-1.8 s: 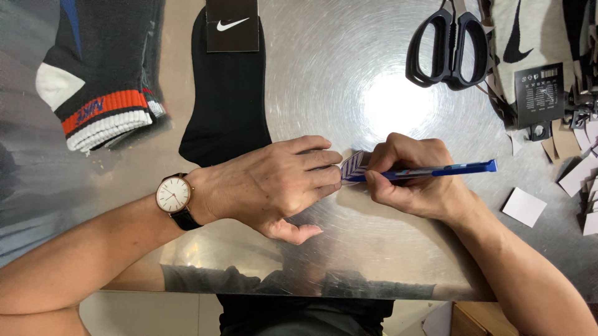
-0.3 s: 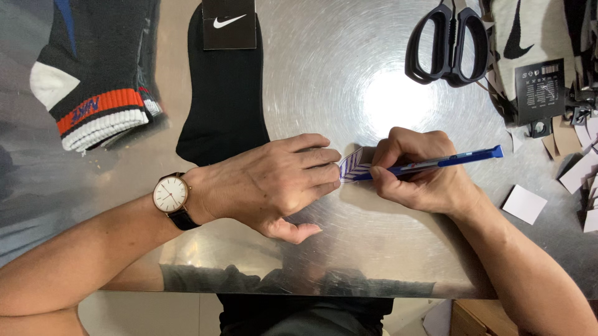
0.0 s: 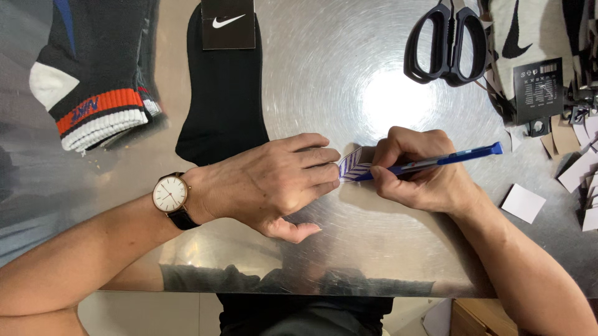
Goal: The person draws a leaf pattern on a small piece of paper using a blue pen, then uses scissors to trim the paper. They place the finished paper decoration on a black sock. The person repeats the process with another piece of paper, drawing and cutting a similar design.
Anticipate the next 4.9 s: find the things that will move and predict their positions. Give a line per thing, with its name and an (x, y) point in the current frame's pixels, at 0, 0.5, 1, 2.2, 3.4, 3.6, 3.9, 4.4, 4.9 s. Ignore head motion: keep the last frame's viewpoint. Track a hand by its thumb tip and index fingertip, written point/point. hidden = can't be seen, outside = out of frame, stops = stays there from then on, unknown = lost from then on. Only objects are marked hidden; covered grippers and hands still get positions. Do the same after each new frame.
blue ballpoint pen: (426, 163) (445, 154) (438, 145) (433, 160) (431, 162) (430, 163) (430, 165) stops
left hand: (312, 228)/(325, 185) (312, 227)/(329, 183) (314, 229)/(338, 178) (315, 233)/(330, 186) (315, 230)/(326, 185) (317, 230)/(326, 187) (317, 230)/(327, 186) stops
right hand: (372, 172)/(388, 176) (389, 152)/(400, 158) (386, 153)/(392, 149) (375, 161)/(387, 159) (375, 165)/(388, 164) (374, 167)/(387, 166) (374, 170)/(388, 168) (373, 174)/(387, 173) (372, 176)/(387, 175)

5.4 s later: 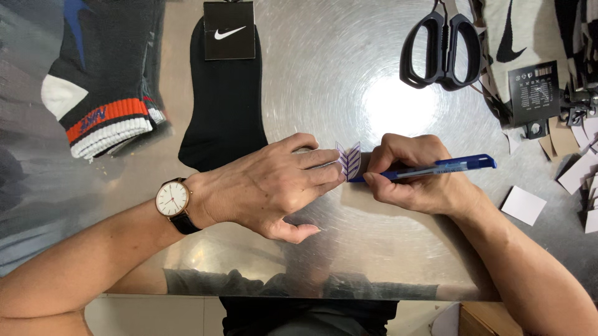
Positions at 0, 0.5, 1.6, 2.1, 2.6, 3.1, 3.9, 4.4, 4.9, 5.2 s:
blue ballpoint pen: (422, 171) (425, 164) (424, 160) (445, 145) (436, 153) (425, 164) (424, 162) stops
left hand: (313, 232)/(319, 188) (313, 233)/(323, 189) (312, 231)/(321, 186) (312, 231)/(337, 177) (310, 235)/(339, 179) (311, 237)/(330, 184) stops
right hand: (368, 179)/(382, 179) (370, 167)/(381, 166) (369, 166)/(382, 163) (387, 140)/(397, 138) (378, 150)/(392, 148) (370, 164)/(386, 162) (368, 158)/(384, 156) (369, 157)/(385, 155) (371, 155)/(388, 152) (371, 152)/(388, 151)

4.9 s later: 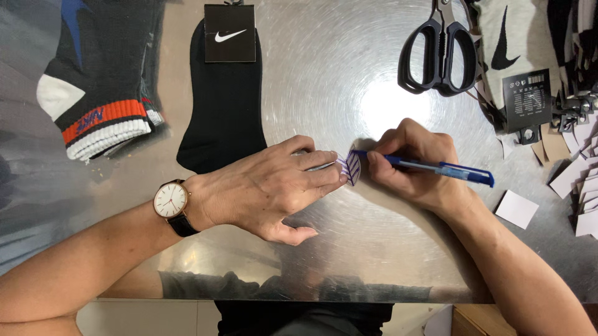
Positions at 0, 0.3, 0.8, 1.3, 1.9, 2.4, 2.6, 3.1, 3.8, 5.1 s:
blue ballpoint pen: (422, 165) (422, 163) (424, 163) (431, 154) (429, 154) (430, 154) (428, 153) (429, 153) (434, 154) (431, 164)
right hand: (370, 158)/(387, 156) (370, 155)/(387, 155) (372, 153)/(388, 151) (380, 149)/(394, 149) (378, 153)/(389, 152) (379, 154)/(391, 154) (378, 152)/(390, 151) (378, 153)/(390, 153) (382, 156)/(392, 156) (376, 170)/(390, 171)

